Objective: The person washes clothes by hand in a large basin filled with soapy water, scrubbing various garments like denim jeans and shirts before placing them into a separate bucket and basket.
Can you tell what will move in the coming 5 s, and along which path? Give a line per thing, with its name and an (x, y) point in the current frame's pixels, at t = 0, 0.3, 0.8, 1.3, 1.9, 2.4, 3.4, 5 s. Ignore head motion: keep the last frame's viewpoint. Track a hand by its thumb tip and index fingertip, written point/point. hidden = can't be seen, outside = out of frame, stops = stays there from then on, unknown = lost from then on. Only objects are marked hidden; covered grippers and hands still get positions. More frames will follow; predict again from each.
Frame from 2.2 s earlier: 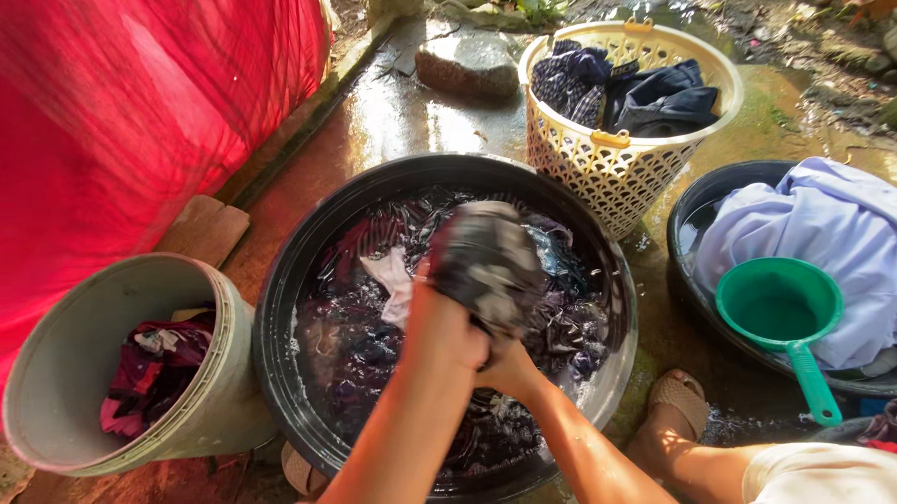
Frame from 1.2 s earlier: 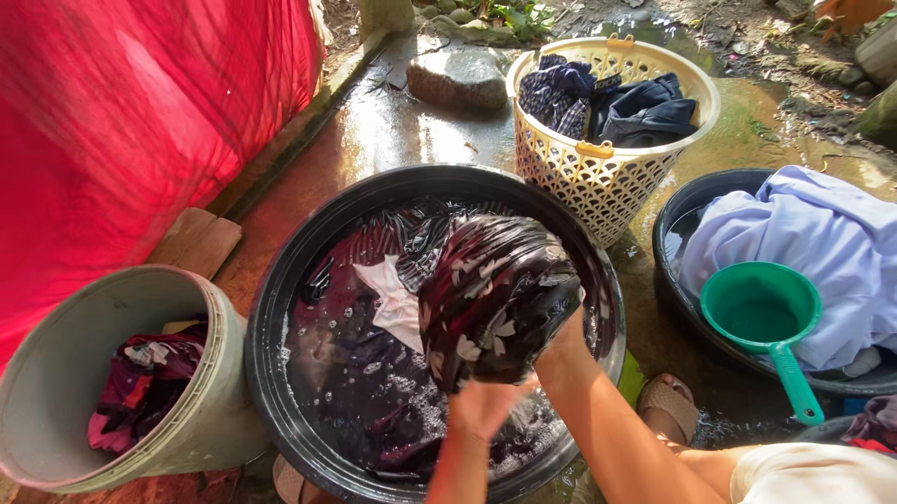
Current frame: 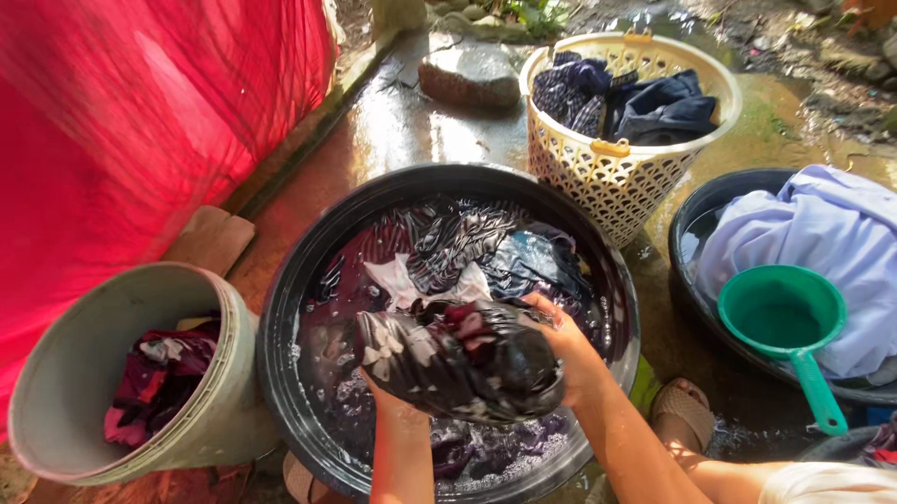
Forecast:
dark floral garment: (460, 360) (467, 360) (497, 362) (460, 304) (388, 194) (201, 359) (156, 392) (156, 392)
large black-maroon garment: hidden hidden hidden hidden hidden (484, 435) (488, 381) (656, 163)
left hand: (372, 320)/(401, 312) (429, 289)/(457, 292) (528, 328)/(519, 337) (534, 381)/(530, 358) (383, 230)/(367, 181) (240, 350)/(217, 344) (456, 275)/(449, 284) (451, 244)/(446, 244)
right hand: (518, 317)/(512, 307) (487, 369)/(486, 339) (453, 458)/(446, 453) (458, 441)/(452, 435) (565, 307)/(527, 276) (571, 376)/(546, 367) (479, 281)/(476, 280) unknown

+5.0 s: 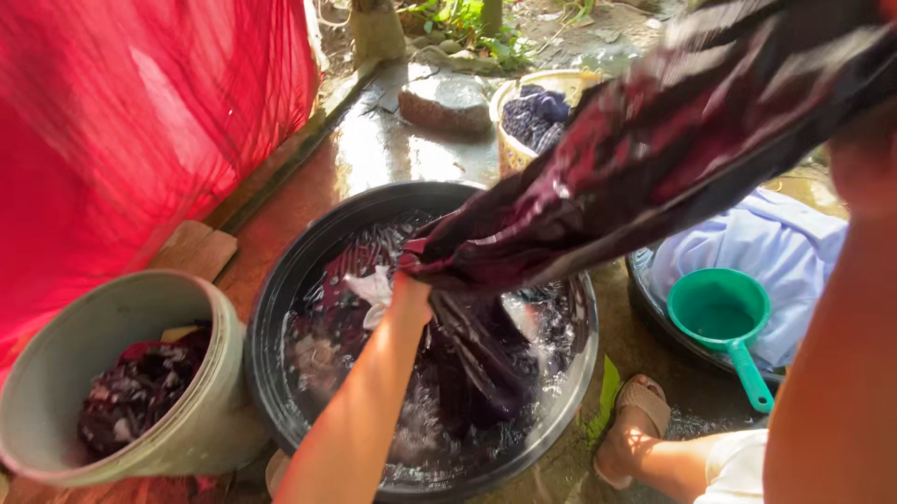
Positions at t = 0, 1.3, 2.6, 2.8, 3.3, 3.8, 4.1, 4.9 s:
large black-maroon garment: (603, 189) (438, 299) (437, 336) (437, 341) (431, 332) (470, 408) (473, 392) (575, 127)
left hand: (429, 256)/(425, 257) (406, 366)/(404, 344) (355, 325)/(382, 302) (386, 304)/(415, 289) (454, 273)/(462, 275) (491, 403)/(482, 372) (475, 410)/(467, 385) (506, 202)/(487, 168)

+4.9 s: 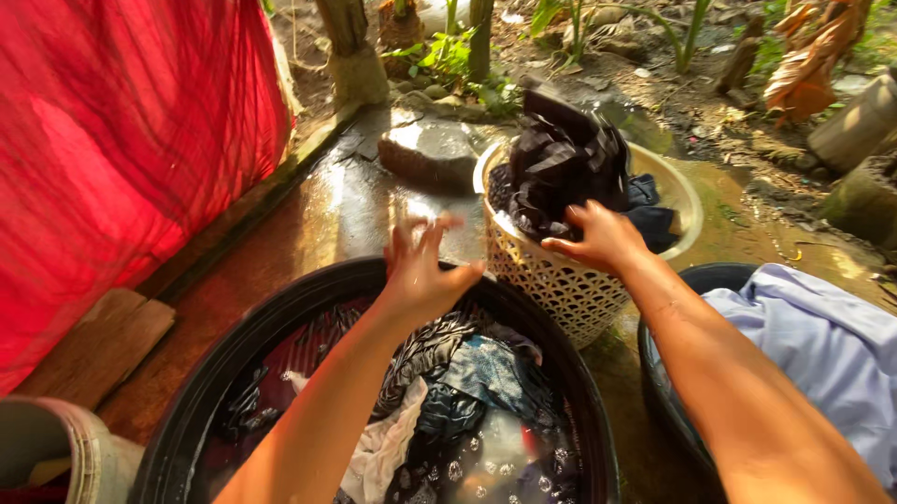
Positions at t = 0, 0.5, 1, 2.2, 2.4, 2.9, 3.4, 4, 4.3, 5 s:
large black-maroon garment: (565, 165) (548, 201) stops
black striped garment: (428, 353) (410, 344) (419, 409) (408, 342) outside (404, 453) (406, 418) (384, 416) (572, 349) (363, 454)
left hand: (476, 277)/(452, 229) (422, 402)/(402, 394) outside (263, 423)/(270, 403) (113, 372)/(119, 380) (350, 485)/(352, 457) outside outside/(453, 420) (447, 406)/(434, 380) (221, 421)/(261, 391)
right hand: (550, 242)/(565, 221) (453, 385)/(429, 346) outside unknown

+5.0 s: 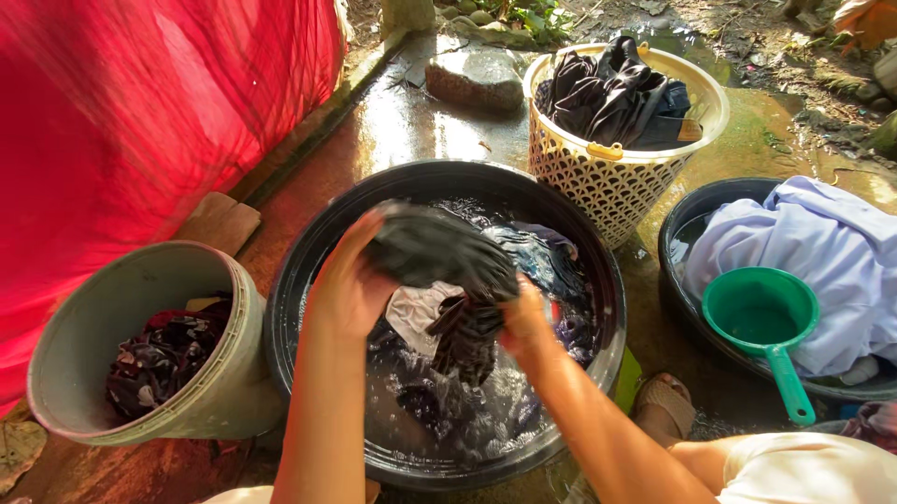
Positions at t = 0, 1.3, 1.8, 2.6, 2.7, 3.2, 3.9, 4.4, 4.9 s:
black striped garment: (451, 273) (451, 312) (474, 349) (494, 330) (513, 277) (616, 62) (606, 120) stops
small white printed garment: (418, 311) (418, 311) (418, 311) (418, 311) (418, 311) (418, 311) (436, 323) (451, 375) (430, 313)
left hand: (365, 233)/(386, 223) (403, 291)/(428, 282) (504, 322)/(495, 318) (472, 307)/(477, 287) (438, 274)/(470, 295) (418, 324)/(432, 337) (457, 438)/(457, 434) (411, 372)/(417, 358) (357, 268)/(376, 254)
right hand: (478, 276)/(472, 268) (468, 329)/(468, 303) (448, 431)/(441, 425) (515, 302)/(505, 306) (551, 244)/(530, 249) (686, 72)/(653, 97) (487, 407)/(477, 395) (506, 352)/(501, 335) (523, 349)/(507, 309)

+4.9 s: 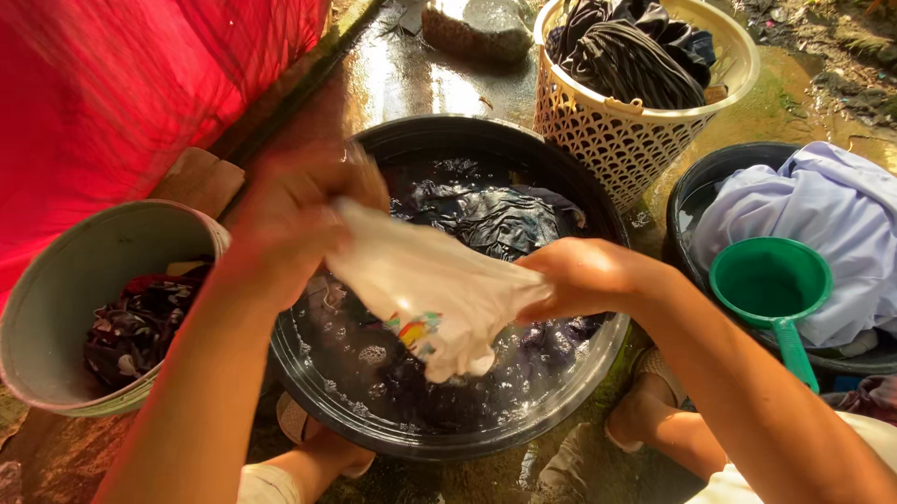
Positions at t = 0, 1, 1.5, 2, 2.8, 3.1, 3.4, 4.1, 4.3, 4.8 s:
small white printed garment: (435, 294) (439, 346) (484, 303) (445, 299) (481, 328) (517, 344) (414, 320) (203, 268) (203, 254) (203, 254)
small dark purple garment: (558, 340) (558, 340) (558, 340) (558, 340) (558, 340) (558, 340) (558, 340) (528, 338) (496, 353) (529, 286)
left hand: (349, 233)/(371, 217) (433, 370)/(413, 321) (449, 306)/(450, 277) (402, 301)/(451, 281) (501, 242)/(493, 272) (553, 324)/(527, 341) (535, 295)/(519, 300) (328, 282)/(330, 270) (471, 344)/(464, 299) (398, 265)/(410, 245)
right hand: (528, 322)/(512, 279) (453, 336)/(459, 335) (528, 306)/(537, 288) (455, 307)/(459, 273) (470, 334)/(462, 327) (475, 392)/(466, 387) (459, 363)/(431, 365) (544, 337)/(526, 317) (487, 296)/(491, 298) (686, 126)/(694, 116)

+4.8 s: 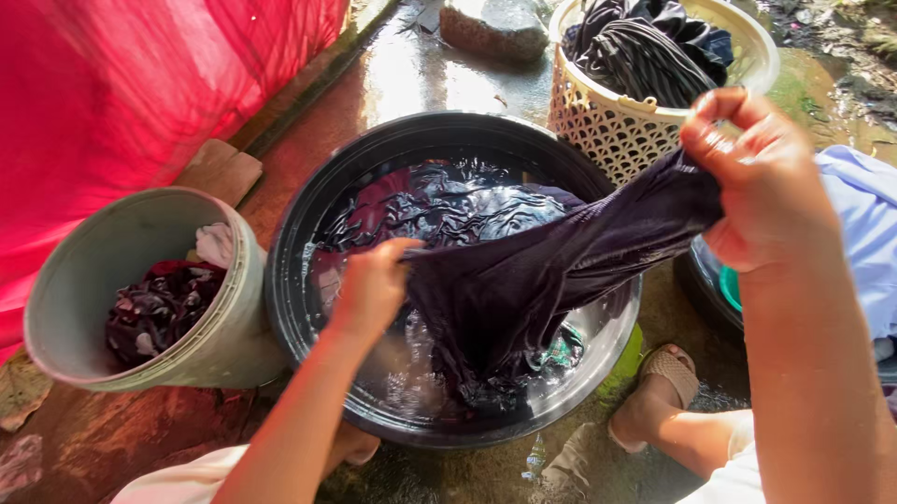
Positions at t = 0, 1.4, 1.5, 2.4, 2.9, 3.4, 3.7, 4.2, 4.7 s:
small dark purple garment: (533, 280) (553, 270) (605, 244) (480, 331) (496, 312) (560, 183) (479, 292) (474, 264) (463, 272)
left hand: (405, 261)/(417, 241) (558, 361)/(542, 303) (545, 361)/(521, 333) (441, 385)/(449, 340) (491, 240)/(491, 215) (476, 294)/(483, 286) (475, 298)/(463, 253) (401, 285)/(432, 238) (370, 307)/(405, 268)
right hand: (693, 128)/(702, 118) (577, 126)/(599, 65) (641, 88)/(684, 54) (521, 371)/(508, 321) (465, 276)/(449, 208) (628, 40)/outside (491, 345)/(493, 245) (486, 303)/(487, 284) (494, 296)/(484, 270)

